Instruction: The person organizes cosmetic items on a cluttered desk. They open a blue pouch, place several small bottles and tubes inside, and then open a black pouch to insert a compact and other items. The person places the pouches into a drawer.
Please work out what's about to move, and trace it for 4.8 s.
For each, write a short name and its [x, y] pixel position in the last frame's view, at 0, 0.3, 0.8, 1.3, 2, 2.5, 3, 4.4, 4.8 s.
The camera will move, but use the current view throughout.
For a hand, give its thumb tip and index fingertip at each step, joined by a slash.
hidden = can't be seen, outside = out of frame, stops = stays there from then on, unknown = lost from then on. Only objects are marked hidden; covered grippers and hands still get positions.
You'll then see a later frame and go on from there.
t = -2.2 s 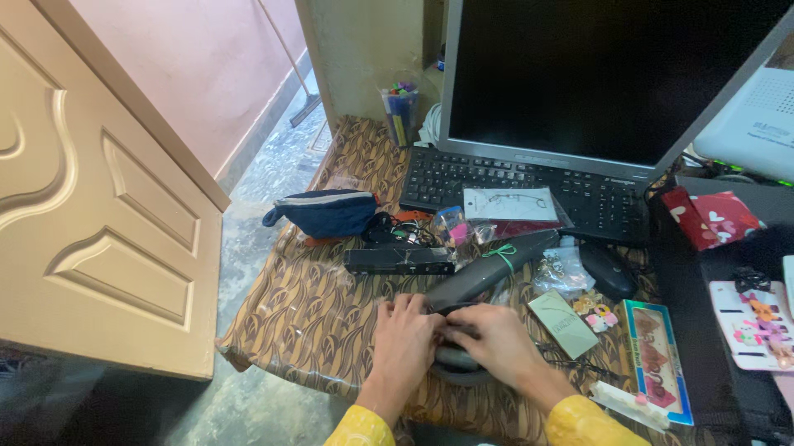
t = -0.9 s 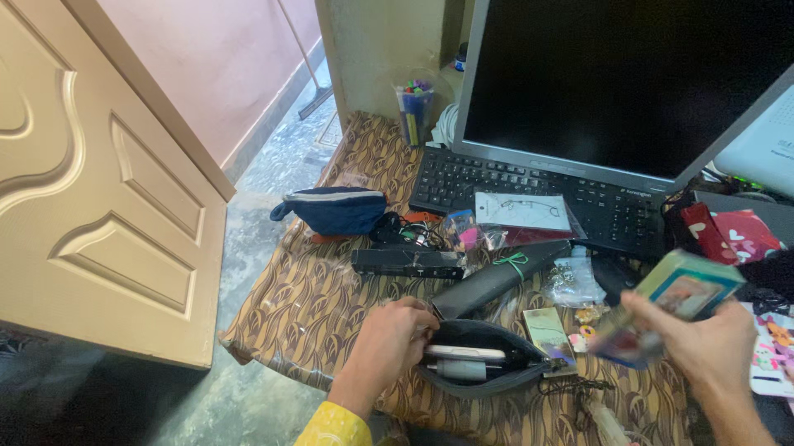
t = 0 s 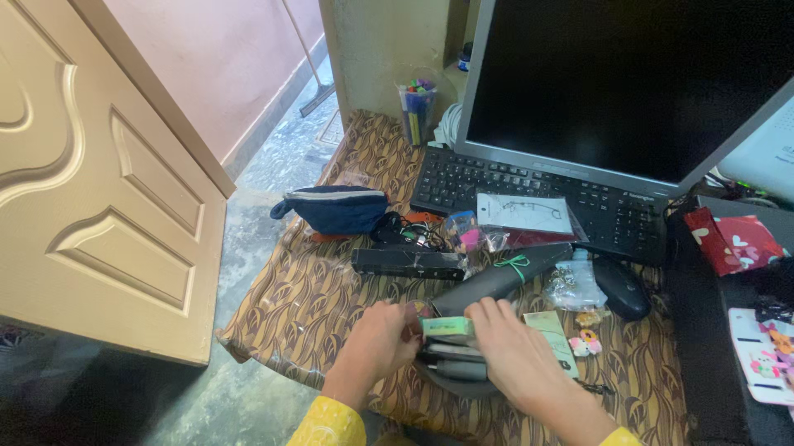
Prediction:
dark gray zip pouch: [462, 372] [452, 363] [454, 352] [458, 357] [476, 367] [487, 362] [481, 362] [490, 364] [496, 355]
teal makeup palette box: [449, 328] [438, 334] [446, 321] [449, 327] [504, 348] [520, 374] stops
pale green rectangular compact: [551, 339] [551, 339] [551, 339] [551, 339] [551, 339] [559, 338] [552, 339] [475, 374] [460, 372]
left hand: [416, 339]/[418, 332] [408, 333]/[408, 329] [408, 322]/[414, 315] [407, 330]/[417, 319] [442, 340]/[441, 325] [481, 402]/[461, 393] [452, 426]/[464, 401] [444, 400]/[444, 389] [430, 386]/[437, 375]
right hand: [485, 352]/[475, 321] [480, 359]/[466, 323] [482, 341]/[467, 316] [470, 340]/[454, 327] [509, 338]/[519, 321] [542, 344]/[566, 336] [533, 342]/[551, 338] [482, 384]/[465, 355] [468, 373]/[457, 359]

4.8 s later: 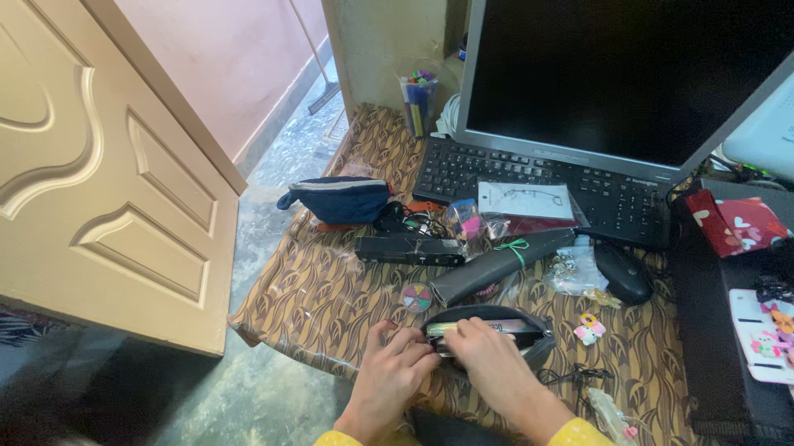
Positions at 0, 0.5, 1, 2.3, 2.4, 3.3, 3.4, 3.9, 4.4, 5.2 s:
dark gray zip pouch: [490, 337] [471, 343] [489, 347] [446, 365] [450, 364] [457, 357] [458, 357] [451, 349] [455, 356] [452, 350]
pale green rectangular compact: [444, 343] [467, 348] [467, 348] hidden hidden hidden hidden hidden hidden hidden
round multicolored compact: [416, 296] [416, 296] [416, 296] [412, 308] [412, 310] [508, 370] [511, 365] [504, 346] hidden hidden
left hand: [426, 367]/[432, 357] [426, 346]/[423, 339] [444, 369]/[448, 344] [404, 310]/[403, 279] [402, 304]/[408, 272] [497, 377]/[494, 366] [499, 375]/[497, 361] [480, 379]/[484, 354] [481, 400]/[489, 375] [496, 398]/[495, 354]
right hand: [464, 355]/[453, 342] [467, 342]/[471, 337] [531, 379]/[536, 342] [502, 379]/[506, 351] [501, 385]/[507, 344] [521, 385]/[521, 358] [525, 379]/[524, 358] [518, 358]/[519, 346] [524, 372]/[519, 363] [524, 360]/[527, 342]

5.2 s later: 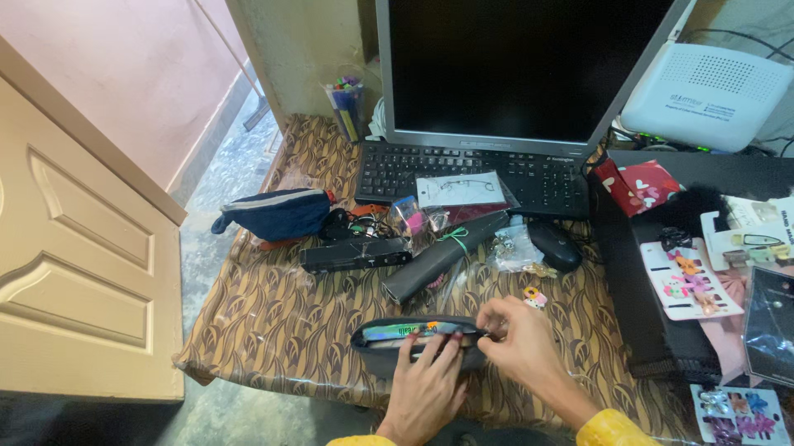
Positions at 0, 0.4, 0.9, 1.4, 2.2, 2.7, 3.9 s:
dark gray zip pouch: [416, 347] [425, 350] [417, 353] [402, 353] [439, 347] [426, 349] [430, 338]
left hand: [464, 385]/[457, 343] [460, 369]/[465, 352] [455, 367]/[470, 340] [496, 348]/[494, 335] [408, 381]/[411, 361] [392, 391]/[397, 364] [374, 344]/[373, 338]
right hand: [484, 343]/[484, 325] [490, 365]/[487, 321] [491, 354]/[499, 339] [509, 333]/[507, 330] [481, 283]/[468, 274] [457, 292]/[452, 285] [491, 346]/[481, 325]

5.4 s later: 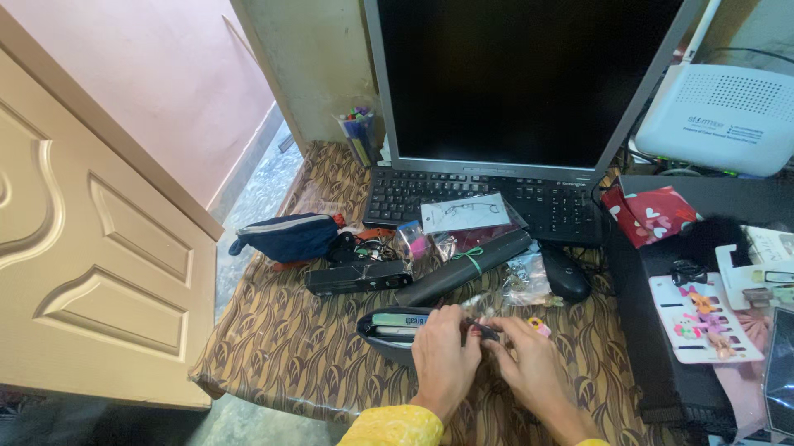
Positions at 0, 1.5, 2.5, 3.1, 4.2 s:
dark gray zip pouch: [416, 337] [410, 337] [529, 350] outside outside
left hand: [475, 329]/[467, 325] [349, 317]/[347, 319] [539, 335]/[519, 311] outside outside
right hand: [491, 344]/[492, 324] [446, 373]/[420, 300] [505, 379]/[576, 340] outside outside

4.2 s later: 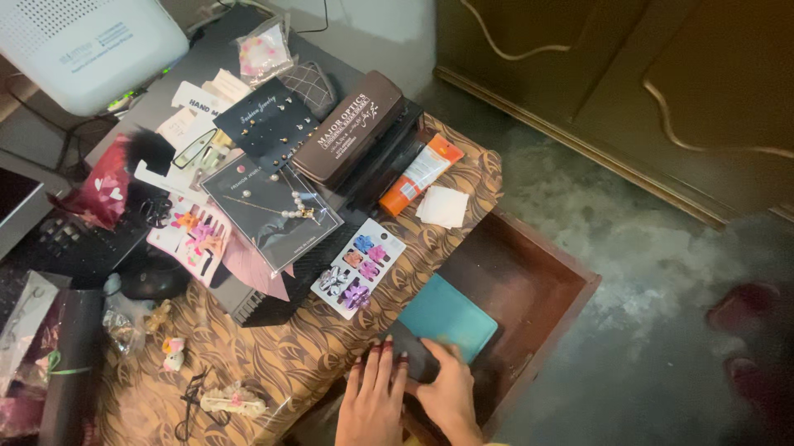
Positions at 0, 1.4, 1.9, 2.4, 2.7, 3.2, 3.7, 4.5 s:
blue pouch with white zipper: outside outside outside outside outside outside outside [308, 417]
left hand: [400, 393]/[400, 355] [395, 395]/[392, 346] outside/[271, 427] outside outside outside outside outside/[184, 392]
right hand: [399, 377]/[424, 334] [418, 379]/[410, 332] [350, 397]/[343, 356] outside outside outside outside [334, 435]/[351, 390]

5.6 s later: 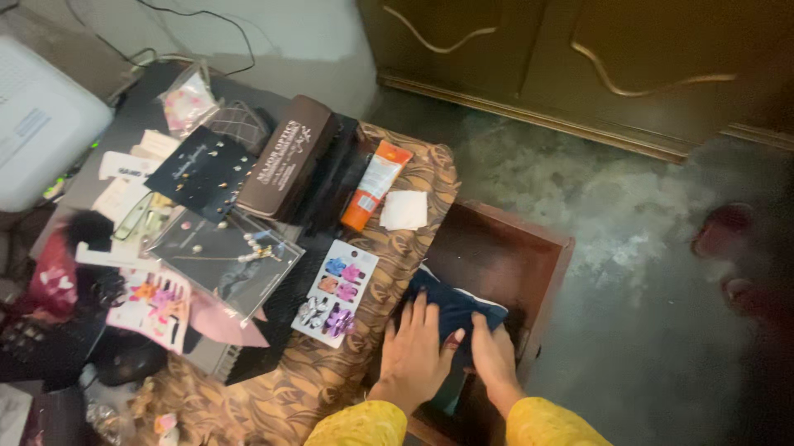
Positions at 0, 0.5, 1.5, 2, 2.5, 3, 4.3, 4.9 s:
blue pouch with white zipper: [455, 316] [435, 305] [432, 314] [425, 309] [409, 323] [427, 306] stops
dark gray roll tied with green cord: [65, 415] [65, 415] [65, 415] [65, 415] [65, 415] [65, 415] [336, 387] [480, 327]
left hand: [462, 333]/[432, 303] [437, 342]/[426, 295] [441, 356]/[414, 307] [430, 409]/[389, 341] [417, 402]/[391, 339] [286, 440]/[241, 405] [289, 436]/[289, 420] [467, 384]/[458, 369]
right hand: [480, 312]/[479, 328] [442, 296]/[431, 316] [443, 302]/[450, 282] [402, 350]/[394, 309] [409, 343]/[398, 302] [327, 399]/[308, 366] outside/[262, 434] [460, 334]/[500, 276]

